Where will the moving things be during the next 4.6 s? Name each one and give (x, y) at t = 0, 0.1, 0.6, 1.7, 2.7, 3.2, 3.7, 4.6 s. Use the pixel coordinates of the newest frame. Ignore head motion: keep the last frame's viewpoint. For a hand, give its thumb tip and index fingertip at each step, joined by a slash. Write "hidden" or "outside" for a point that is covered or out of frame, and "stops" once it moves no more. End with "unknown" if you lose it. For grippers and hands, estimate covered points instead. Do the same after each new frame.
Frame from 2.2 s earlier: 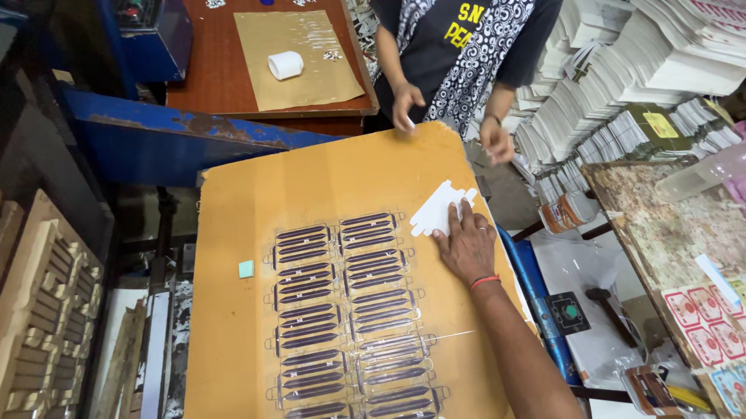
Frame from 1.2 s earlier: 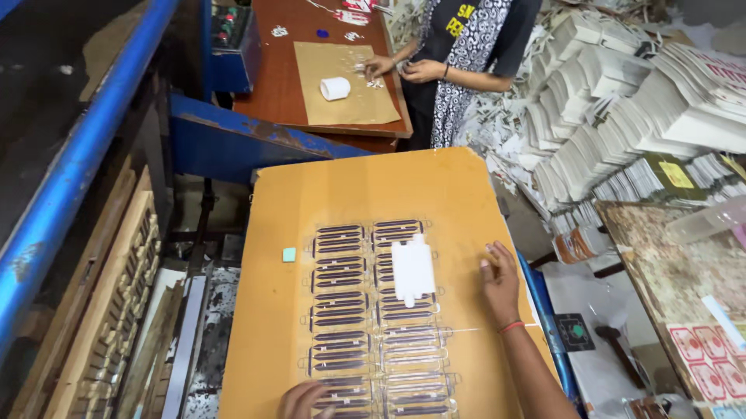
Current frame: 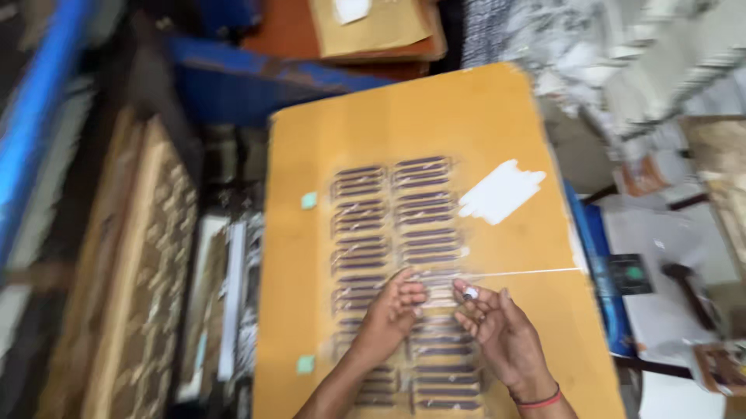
tiny clear tape patch: (457, 286) (422, 292) (368, 318) (336, 198) (336, 197) (336, 197) (343, 195) (338, 198)
left hand: (420, 312)/(415, 269) (408, 329)/(398, 281) (357, 327)/(345, 282) (325, 219)/(328, 204) (326, 223)/(335, 201) (326, 223)/(333, 202) (317, 220)/(306, 191) (331, 224)/(334, 207)
right hand: (507, 291)/(470, 292) (469, 294)/(432, 298) (380, 316)/(380, 289) (337, 189)/(330, 167) (355, 188)/(341, 166) (355, 190)/(337, 161) (349, 190)/(346, 171) (348, 191)/(341, 165)

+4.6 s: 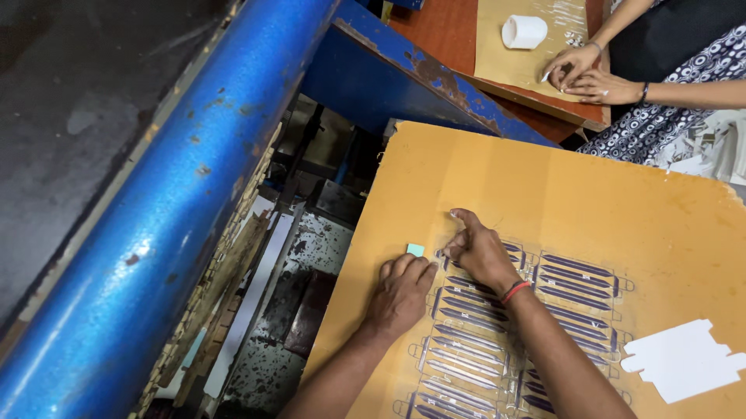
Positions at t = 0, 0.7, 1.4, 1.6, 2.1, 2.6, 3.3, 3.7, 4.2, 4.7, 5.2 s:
left hand: (422, 287)/(433, 266) (427, 282)/(438, 261) (431, 283)/(438, 263) (429, 283)/(438, 263) (430, 282)/(439, 261) (428, 280)/(435, 260) (419, 265)/(437, 256) (420, 265)/(437, 255) (422, 265)/(437, 254) stops
right hand: (453, 250)/(455, 212) (474, 273)/(463, 259) (470, 286)/(456, 271) (470, 285)/(457, 273) (478, 284)/(465, 270) (478, 269)/(462, 255) (462, 294)/(452, 275) (462, 293)/(453, 274) (476, 287)/(468, 275) (474, 281)/(462, 271) (475, 280)/(460, 269)

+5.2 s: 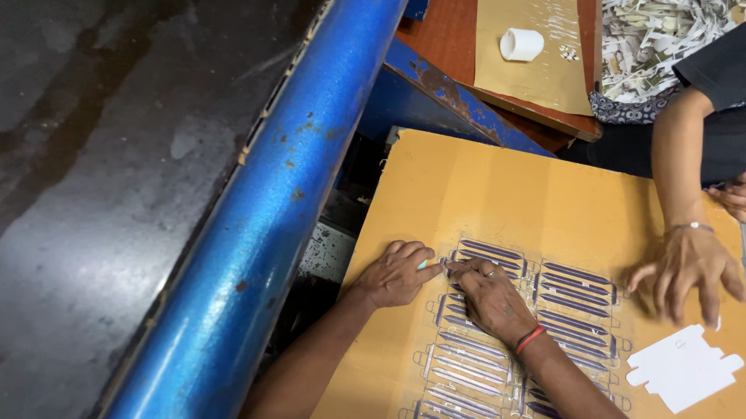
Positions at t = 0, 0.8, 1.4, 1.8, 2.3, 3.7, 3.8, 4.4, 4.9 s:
tiny clear tape patch: hidden hidden hidden hidden (655, 374) (438, 290) (436, 290) (436, 290) (436, 297)
left hand: (421, 279)/(440, 269) (341, 315)/(341, 292) (600, 396)/(626, 378) (604, 400)/(623, 379) (597, 412)/(610, 367) (414, 325)/(430, 305) stops
right hand: (470, 290)/(457, 278) (656, 382)/(667, 364) (640, 369)/(660, 336) (639, 369)/(649, 339) (744, 417)/(672, 385) (443, 285)/(440, 255) (443, 284)/(439, 254) (444, 283)/(443, 253) (464, 321)/(444, 300)

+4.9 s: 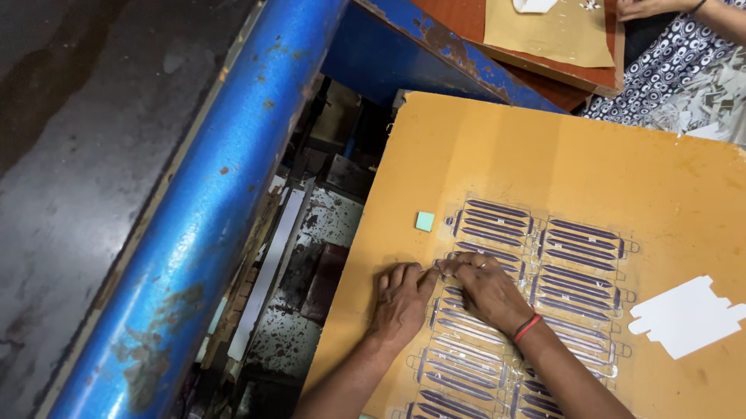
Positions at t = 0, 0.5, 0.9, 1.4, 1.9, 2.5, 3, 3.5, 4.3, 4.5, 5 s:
left hand: (422, 291)/(434, 269) (416, 289)/(428, 263) (433, 297)/(421, 252) (427, 294)/(420, 250) (429, 289)/(424, 253) (429, 292)/(436, 270) stops
right hand: (467, 289)/(446, 269) (479, 265)/(473, 254) (448, 277)/(450, 259) (459, 263)/(456, 236) (453, 260)/(453, 234) (451, 258)/(448, 225) (473, 288)/(458, 276) (469, 291)/(448, 274) (475, 289)/(459, 275) (469, 267)/(459, 257) (453, 258)/(448, 245)

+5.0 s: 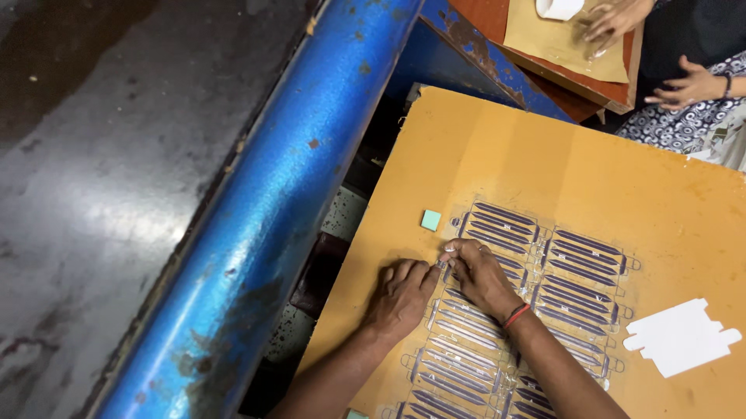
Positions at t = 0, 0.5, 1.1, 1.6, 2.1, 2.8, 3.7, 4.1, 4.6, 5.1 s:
right hand: (454, 261)/(450, 247) (453, 259)/(451, 247) (454, 261)/(450, 248) (454, 260)/(451, 248) (455, 260)/(451, 248) (468, 280)/(459, 265) (467, 281)/(457, 269) stops

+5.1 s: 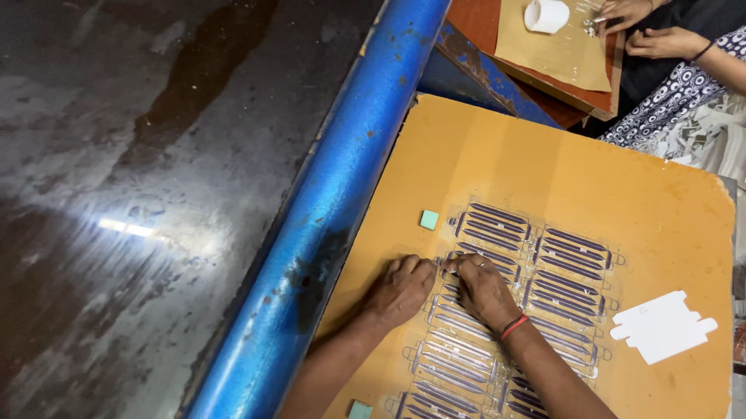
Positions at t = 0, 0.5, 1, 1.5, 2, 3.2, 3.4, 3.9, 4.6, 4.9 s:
left hand: (424, 284)/(431, 274) (424, 286)/(431, 277) (420, 284)/(435, 267) (425, 285)/(435, 270) (421, 284)/(436, 266) (418, 278)/(437, 268) (416, 280)/(432, 267) (416, 280)/(435, 263) (363, 296)/(372, 275) (362, 303)/(372, 282)
right hand: (463, 278)/(450, 265) (463, 279)/(450, 264) (459, 285)/(452, 270) (456, 290)/(449, 272) (470, 266)/(466, 257) (471, 269)/(466, 258) (472, 267)/(467, 256) (472, 267)/(466, 257) (630, 354)/(633, 339) (612, 334)/(633, 305)

